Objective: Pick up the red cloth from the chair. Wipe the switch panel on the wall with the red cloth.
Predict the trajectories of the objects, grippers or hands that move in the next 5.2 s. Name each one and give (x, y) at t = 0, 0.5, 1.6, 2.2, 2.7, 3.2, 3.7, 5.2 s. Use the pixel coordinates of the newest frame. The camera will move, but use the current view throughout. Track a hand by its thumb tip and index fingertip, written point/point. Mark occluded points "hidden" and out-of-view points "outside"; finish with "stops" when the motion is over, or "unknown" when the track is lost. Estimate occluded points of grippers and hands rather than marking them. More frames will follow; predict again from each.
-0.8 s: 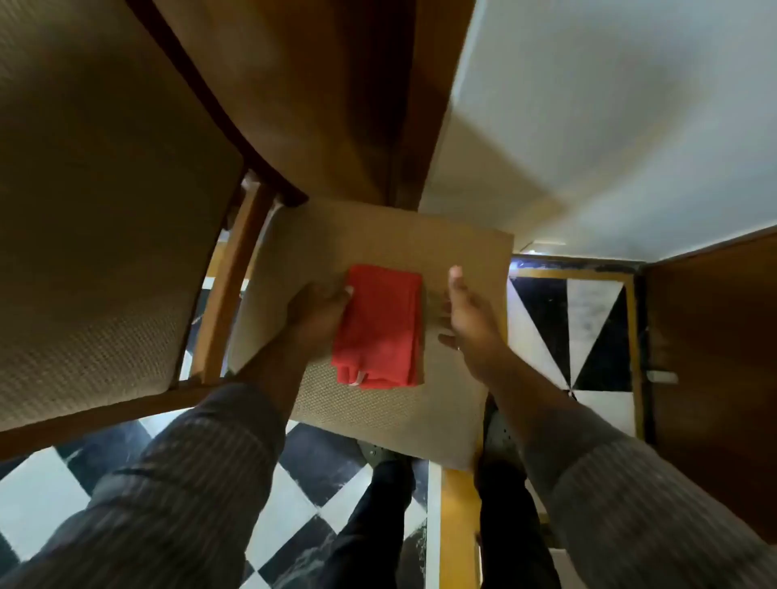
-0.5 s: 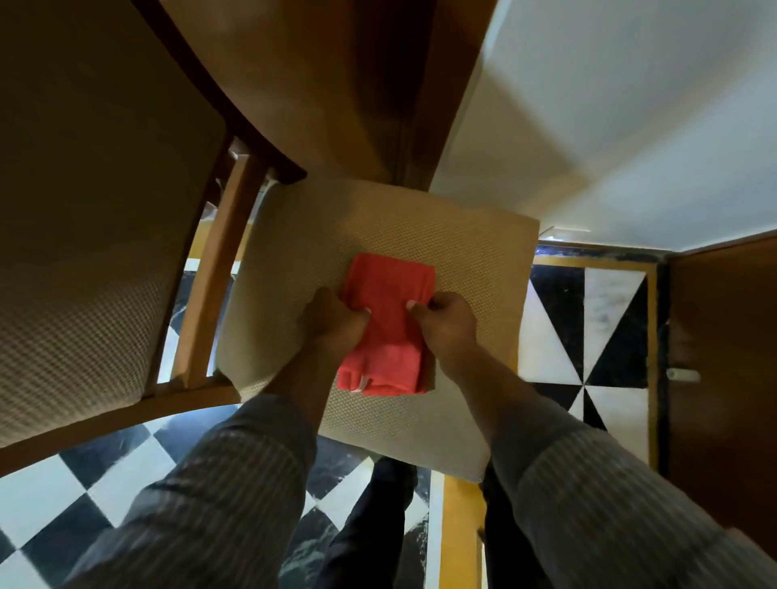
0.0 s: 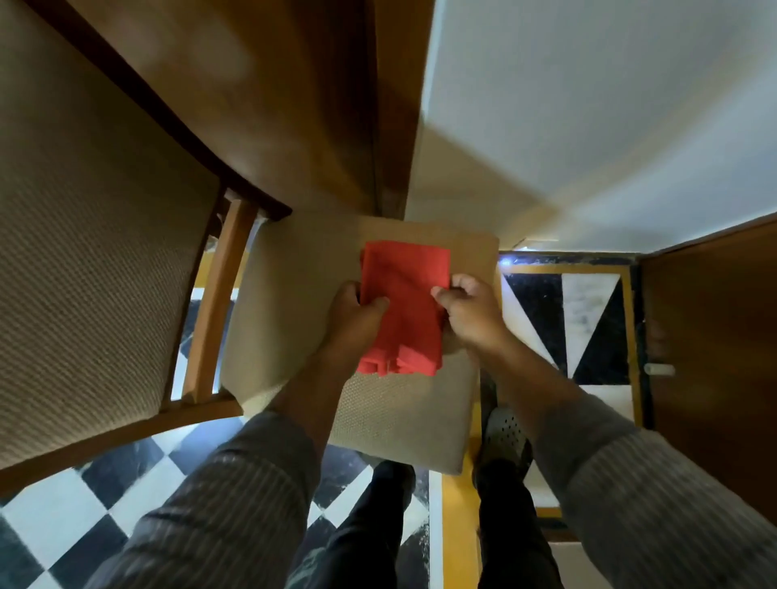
red folded cloth: (404, 307) (750, 172) hidden hidden hidden hidden hidden hidden
left hand: (384, 297)/(375, 294) (674, 130)/(656, 122) unknown
right hand: (434, 290)/(429, 290) outside unknown

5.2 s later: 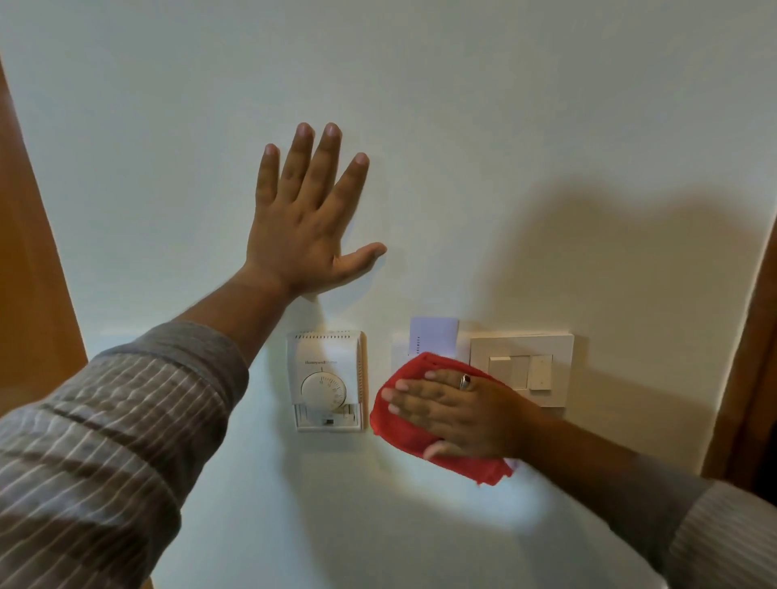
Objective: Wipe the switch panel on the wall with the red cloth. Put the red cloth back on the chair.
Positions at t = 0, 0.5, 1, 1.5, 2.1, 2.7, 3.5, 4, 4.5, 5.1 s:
red folded cloth: (437, 415) (420, 395) (428, 400) (439, 411) (438, 399) (419, 401) (429, 404) (449, 422) (423, 433) (203, 564)
left hand: (378, 237)/(353, 149) (381, 236)/(354, 146) (380, 235)/(345, 146) (374, 234)/(324, 145) (371, 229)/(303, 139) (374, 225)/(304, 140) (373, 227)/(306, 141) (373, 229)/(309, 141) (405, 354)/(339, 264) (176, 491)/(195, 489)
right hand: (421, 441)/(391, 396) (376, 415)/(379, 347) (388, 413)/(401, 347) (408, 435)/(412, 367) (408, 425)/(412, 355) (371, 428)/(401, 342) (396, 438)/(400, 360) (426, 442)/(414, 385) (445, 370)/(435, 363) (277, 497)/(267, 528)

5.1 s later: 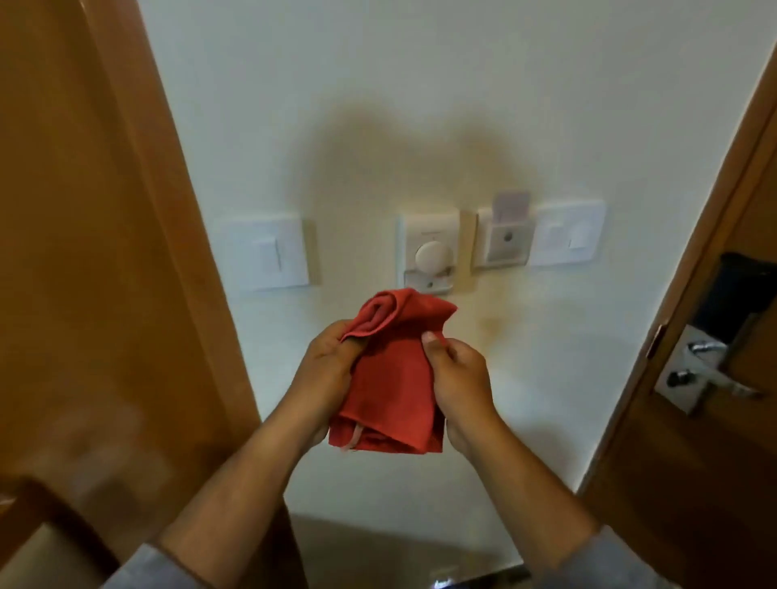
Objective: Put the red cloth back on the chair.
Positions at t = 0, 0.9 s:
red folded cloth: (392, 374) outside
left hand: (373, 324)/(385, 322) outside
right hand: (427, 330)/(415, 355) outside

